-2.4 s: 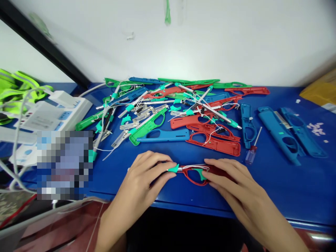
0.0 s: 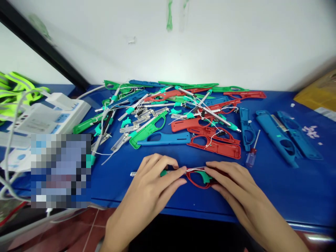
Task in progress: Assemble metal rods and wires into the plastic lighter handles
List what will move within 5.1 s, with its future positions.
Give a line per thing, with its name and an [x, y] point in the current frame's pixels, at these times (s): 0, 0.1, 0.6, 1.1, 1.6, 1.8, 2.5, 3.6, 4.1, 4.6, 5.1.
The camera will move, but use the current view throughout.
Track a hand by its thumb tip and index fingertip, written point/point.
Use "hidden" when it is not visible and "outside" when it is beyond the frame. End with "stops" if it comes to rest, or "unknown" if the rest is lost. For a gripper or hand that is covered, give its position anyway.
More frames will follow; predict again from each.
metal rod with green collar and white wires: [161, 174] [161, 174] [165, 172] [160, 172] [137, 182] [137, 180] [146, 171] [146, 170] [146, 169] [146, 170] [145, 172]
left hand: [179, 177]/[189, 169] [181, 176]/[189, 170] [181, 173]/[194, 167] [172, 172]/[194, 168] [178, 175]/[193, 168] [182, 176]/[190, 171] [175, 175]/[197, 171] [175, 174]/[197, 173] [175, 174]/[197, 173] [176, 175]/[198, 172] [178, 177]/[198, 173]
right hand: [216, 186]/[203, 171] [217, 186]/[203, 172] [217, 189]/[203, 172] [215, 187]/[201, 169] [218, 188]/[200, 169] [223, 188]/[198, 173] [210, 187]/[202, 170] [217, 190]/[207, 172] [218, 192]/[206, 175] [214, 190]/[204, 174] [213, 188]/[205, 175]

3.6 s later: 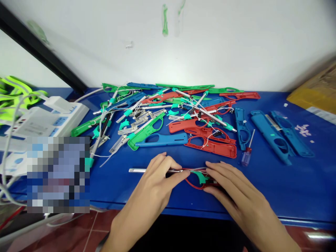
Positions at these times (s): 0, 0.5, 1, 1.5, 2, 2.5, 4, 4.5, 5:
red lighter handle shell with green trigger: [204, 177] [203, 177] [203, 176] [202, 175] [202, 174] [204, 171] [210, 173] [203, 180] [213, 177]
metal rod with green collar and white wires: [144, 171] [144, 170] [144, 171] [143, 173] [142, 174] [143, 173] [142, 177] [134, 183] [151, 180]
clear lighter gas tank: hidden hidden hidden hidden hidden hidden [234, 122] [169, 188] [162, 181]
left hand: [172, 175]/[194, 173] [173, 174]/[194, 172] [173, 175]/[194, 172] [175, 177]/[194, 173] [177, 177]/[193, 172] [185, 179]/[191, 167] [184, 182]/[189, 165] [175, 192]/[189, 178] [170, 183]/[181, 177]
right hand: [213, 189]/[204, 171] [214, 190]/[202, 175] [211, 189]/[201, 174] [209, 187]/[201, 174] [214, 186]/[202, 175] [212, 190]/[207, 175] [230, 122]/[229, 126] [196, 191]/[185, 175] [305, 132]/[309, 137]

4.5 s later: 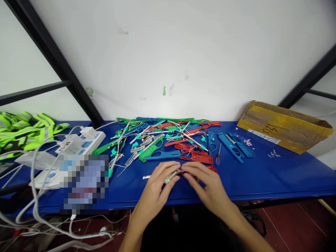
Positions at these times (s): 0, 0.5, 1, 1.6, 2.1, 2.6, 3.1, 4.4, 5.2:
metal rod with green collar and white wires: [150, 176] [159, 175] stops
clear lighter gas tank: [172, 175] [168, 172] [168, 173] [190, 176] [192, 175] [190, 177] [191, 179] [193, 184] [207, 175]
left hand: [176, 177]/[183, 167] [172, 172]/[178, 168] [173, 174]/[178, 170] [194, 182]/[191, 192] [188, 175]/[194, 177] [190, 178]/[189, 182] [191, 181]/[191, 182] [194, 184]/[199, 183] [195, 188]/[201, 171]
right hand: [187, 173]/[180, 168] [249, 144]/[253, 147] [256, 139]/[256, 144] [202, 171]/[198, 169] [199, 177]/[196, 177] [197, 181]/[194, 180] [199, 179]/[195, 180] [198, 187]/[195, 182] [208, 178]/[204, 168]

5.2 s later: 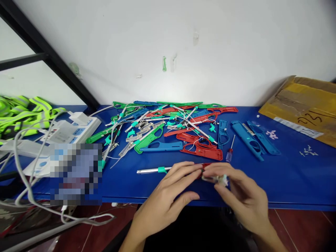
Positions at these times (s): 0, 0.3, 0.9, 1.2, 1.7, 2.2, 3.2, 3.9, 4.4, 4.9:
red lighter handle shell with green trigger: [204, 167] [204, 169] [205, 176] [205, 177] [204, 177] [204, 178] [202, 181] [202, 181] [199, 178] [198, 177]
clear lighter gas tank: [214, 180] [215, 165] [214, 170] [213, 170] [212, 170] [213, 171] [210, 172] [209, 172] [209, 176] [208, 175]
left hand: [197, 194]/[207, 174] [198, 172]/[200, 162] [197, 169]/[201, 169] [199, 169]/[202, 174] [198, 169]/[201, 172] [198, 169]/[200, 172] [197, 168]/[199, 172] [198, 169]/[201, 173] [191, 184]/[193, 172] [192, 183]/[193, 173]
right hand: [215, 182]/[212, 171] [214, 168]/[209, 157] [214, 173]/[210, 168] [213, 174]/[209, 170] [212, 175]/[208, 170] [214, 175]/[209, 171] [215, 176]/[208, 172] [212, 176]/[205, 173] [208, 181]/[204, 176] [210, 181]/[202, 176]

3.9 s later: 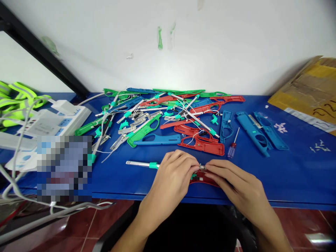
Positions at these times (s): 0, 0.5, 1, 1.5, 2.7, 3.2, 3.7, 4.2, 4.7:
red lighter handle shell with green trigger: [201, 178] [197, 175] [197, 174] [196, 173] [194, 171] stops
metal rod with green collar and white wires: [148, 165] [147, 163] [147, 163] [146, 165] [145, 169] [145, 169] [143, 170] [142, 172] [140, 172]
left hand: [197, 166]/[200, 170] [189, 182]/[191, 169] [190, 180]/[192, 169] [190, 180]/[190, 166] [189, 179]/[190, 167] [189, 179]/[191, 167] [184, 175]/[189, 167] [181, 172]/[187, 168] [186, 169]/[188, 171]
right hand: [212, 174]/[205, 170] [207, 178]/[204, 173] [210, 179]/[201, 173] [209, 181]/[200, 172] [217, 180]/[195, 171] [212, 180]/[195, 172] [213, 181]/[197, 172] [212, 181]/[194, 170] [210, 180]/[197, 170]

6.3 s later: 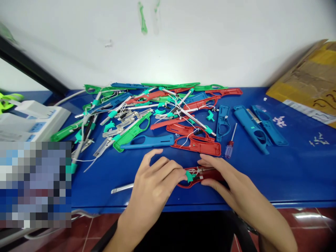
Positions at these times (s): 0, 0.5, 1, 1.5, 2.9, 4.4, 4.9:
red lighter handle shell with green trigger: [194, 176] [193, 176] [192, 176] [191, 177] [185, 175] [188, 175] [187, 177]
metal rod with green collar and white wires: [132, 185] [129, 187] [126, 186] [154, 175] [125, 171] [119, 178] [120, 180]
clear lighter gas tank: [209, 169] [208, 170] [208, 170] [207, 171] hidden [201, 170] [205, 173]
left hand: [184, 171]/[188, 174] [185, 172]/[187, 174] [185, 176]/[187, 173] [155, 177]/[160, 174] [164, 173]/[175, 171] [164, 177]/[175, 171] [170, 183]/[176, 173]
right hand: [205, 180]/[197, 157] [205, 181]/[199, 158] [207, 183]/[201, 162] [206, 183]/[199, 164] [192, 187]/[183, 171] [215, 187]/[199, 176] [228, 150]/[224, 136]

